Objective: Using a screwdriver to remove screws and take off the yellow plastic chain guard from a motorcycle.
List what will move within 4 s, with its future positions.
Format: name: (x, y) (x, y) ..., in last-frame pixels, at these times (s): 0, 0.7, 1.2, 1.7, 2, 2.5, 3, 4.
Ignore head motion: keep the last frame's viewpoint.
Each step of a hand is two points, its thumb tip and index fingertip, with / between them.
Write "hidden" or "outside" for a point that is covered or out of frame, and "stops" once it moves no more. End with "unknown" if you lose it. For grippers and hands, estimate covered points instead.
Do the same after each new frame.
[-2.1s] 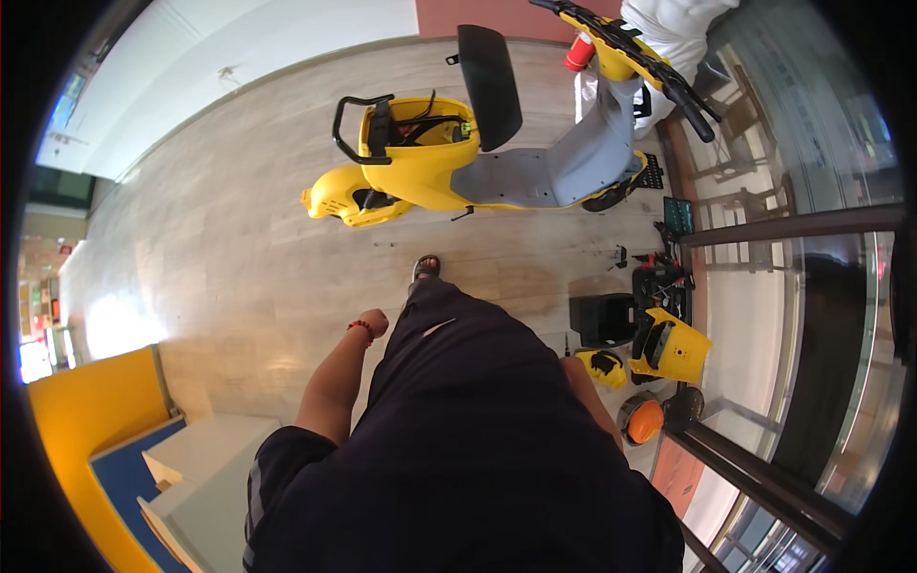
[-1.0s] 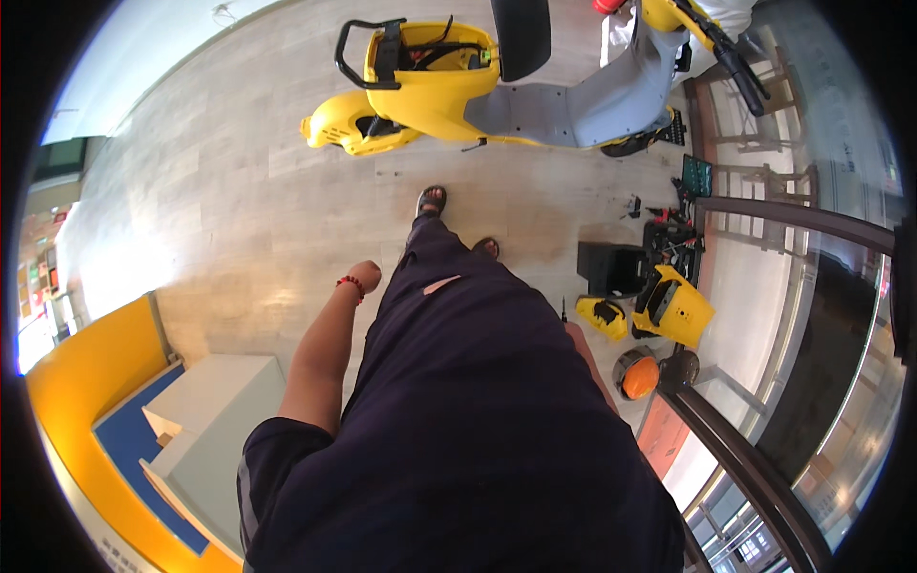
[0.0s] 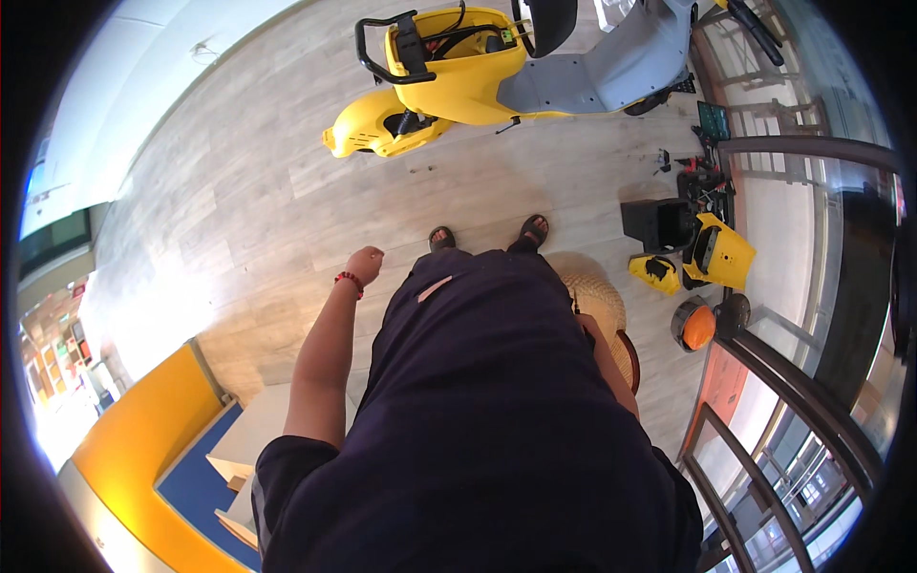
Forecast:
black L-shaped screwdriver with socket end: (576, 307) (561, 306) (582, 305) (574, 318) (576, 314) (576, 311) (576, 318) (502, 264)
left hand: (378, 258)/(379, 258) (363, 260)/(367, 261) (170, 494)/(164, 510) outside outside (196, 562)/outside (266, 271)/(276, 255) (331, 291)/(334, 294)
right hand: (569, 320)/(570, 324) (550, 318)/(551, 320) (570, 309)/(571, 317) (566, 320)/(566, 329) (568, 317)/(568, 326) (567, 315)/(568, 324) (566, 321)/(567, 330) (490, 270)/(505, 272)

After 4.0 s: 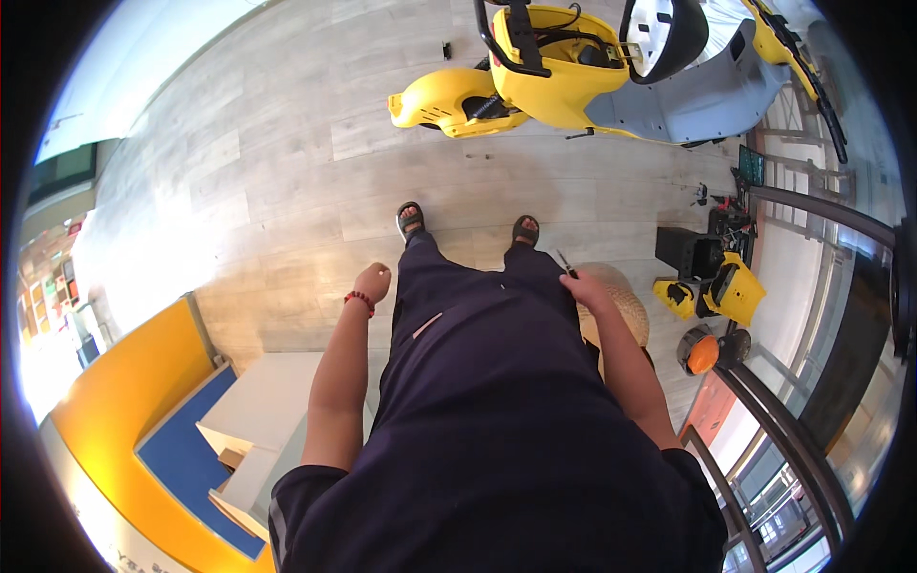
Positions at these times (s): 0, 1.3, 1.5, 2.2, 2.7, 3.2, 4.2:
black L-shaped screwdriver with socket end: (572, 272) (476, 351) (478, 345) (468, 313) (398, 325) (507, 208) (515, 150)
left hand: (387, 272)/(386, 274) (363, 280)/(346, 277) (362, 280)/(350, 279) (318, 276)/(314, 282) (274, 248)/(267, 256) (415, 169)/(408, 178) (515, 141)/(517, 145)
right hand: (562, 277)/(570, 280) (463, 355)/(467, 358) (466, 347)/(473, 350) (457, 318)/(466, 322) (389, 326)/(394, 331) (500, 211)/(497, 211) (516, 160)/(513, 154)

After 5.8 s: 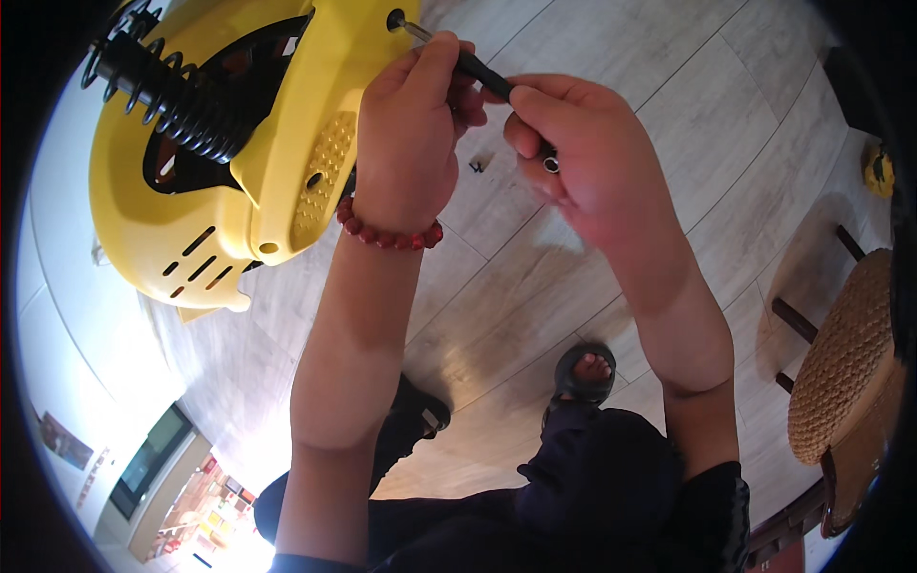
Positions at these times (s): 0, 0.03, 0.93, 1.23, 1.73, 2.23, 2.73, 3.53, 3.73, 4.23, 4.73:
black L-shaped screwdriver with socket end: (484, 76) (488, 73) (497, 83) (502, 68) (493, 75) (504, 79) (508, 74) (510, 73) (506, 83) (503, 70) (492, 109)
left hand: (440, 41)/(473, 52) (445, 40)/(476, 53) (452, 33)/(482, 41) (463, 49)/(494, 62) (465, 50)/(500, 55) (480, 50)/(502, 52) (475, 40)/(505, 42) (480, 39)/(487, 31) (486, 44)/(493, 34) (475, 46)/(489, 34) (477, 77)/(490, 45)
right hand: (524, 98)/(509, 123) (523, 98)/(513, 117) (541, 100)/(537, 101) (538, 126)/(549, 109) (519, 140)/(519, 79) (545, 126)/(558, 85) (530, 126)/(530, 79) (542, 126)/(527, 80) (513, 126)/(526, 58) (525, 133)/(538, 70) (574, 52)/(542, 39)

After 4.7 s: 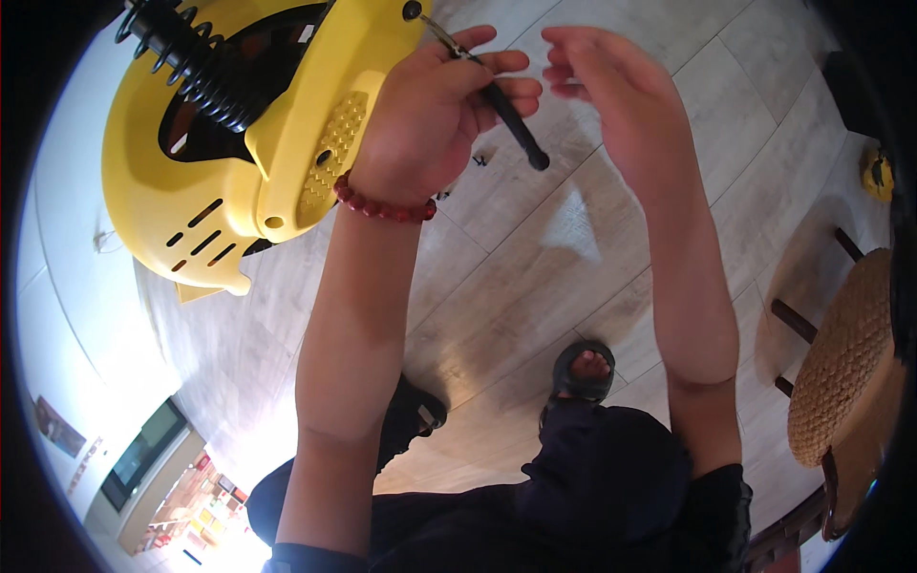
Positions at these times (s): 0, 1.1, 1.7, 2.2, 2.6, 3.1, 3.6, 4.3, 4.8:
black L-shaped screwdriver with socket end: (494, 96) (463, 224) (453, 233) (460, 239) (450, 266) (452, 298) (465, 267) (407, 204) (397, 207)
small black screw: (413, 10) (409, 14) (409, 8) (430, 14) (589, 106) (562, 105) (555, 106) stops
left hand: (481, 65)/(494, 38) (464, 215)/(473, 174) (455, 224)/(462, 187) (461, 229)/(468, 191) (452, 259)/(462, 222) (456, 294)/(462, 264) (451, 244)/(465, 229) (366, 176)/(402, 161) (359, 175)/(395, 165)
right hand: (571, 41)/(542, 32) (427, 11)/(435, 8) (426, 8)/outside (438, 16)/(452, 10) (584, 105)/(587, 101) (561, 109)/(561, 100) (563, 137)/(558, 137) (435, 242)/(457, 258) (422, 239)/(434, 270)

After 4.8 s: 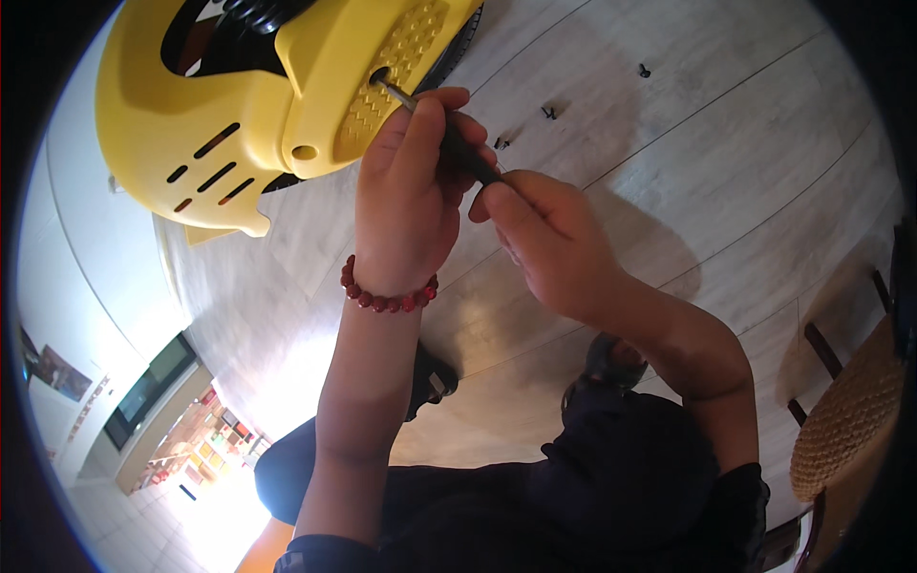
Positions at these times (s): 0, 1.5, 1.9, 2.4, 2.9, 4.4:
black L-shaped screwdriver with socket end: (461, 150) (450, 146) (469, 135) (478, 152) (477, 154) (452, 184)
left hand: (418, 106)/(463, 101) (412, 93)/(453, 95) (403, 93)/(440, 87) (411, 93)/(452, 75) (415, 104)/(450, 84) (430, 106)/(454, 78)
right hand: (489, 194)/(496, 233) (469, 194)/(477, 226) (517, 163)/(524, 113) (498, 205)/(488, 120) (513, 184)/(505, 133) (471, 244)/(483, 195)

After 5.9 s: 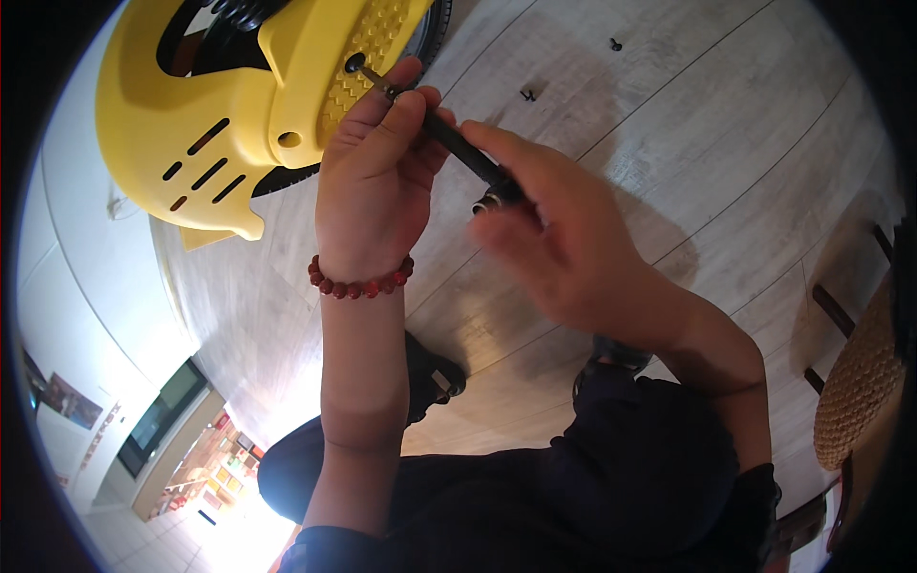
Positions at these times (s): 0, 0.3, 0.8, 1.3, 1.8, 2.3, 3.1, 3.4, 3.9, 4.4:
black L-shaped screwdriver with socket end: (447, 138) (436, 132) (431, 140) (451, 127) (443, 135) (448, 147) (360, 200) (339, 223) (341, 224) (380, 218)
left hand: (394, 103)/(415, 68) (388, 105)/(413, 62) (383, 106)/(408, 60) (394, 93)/(421, 59) (402, 107)/(416, 66) (401, 120)/(409, 76) (353, 154)/(368, 138) (332, 180)/(341, 166) (320, 180)/(317, 168) (338, 183)/(351, 174)
right hand: (482, 193)/(479, 138) (478, 176)/(467, 186) (473, 191)/(483, 199) (468, 203)/(477, 207) (476, 193)/(487, 138) (471, 202)/(471, 166) (367, 93)/(388, 72) (369, 82)/(388, 68) (368, 78)/(365, 59) (380, 97)/(396, 69)

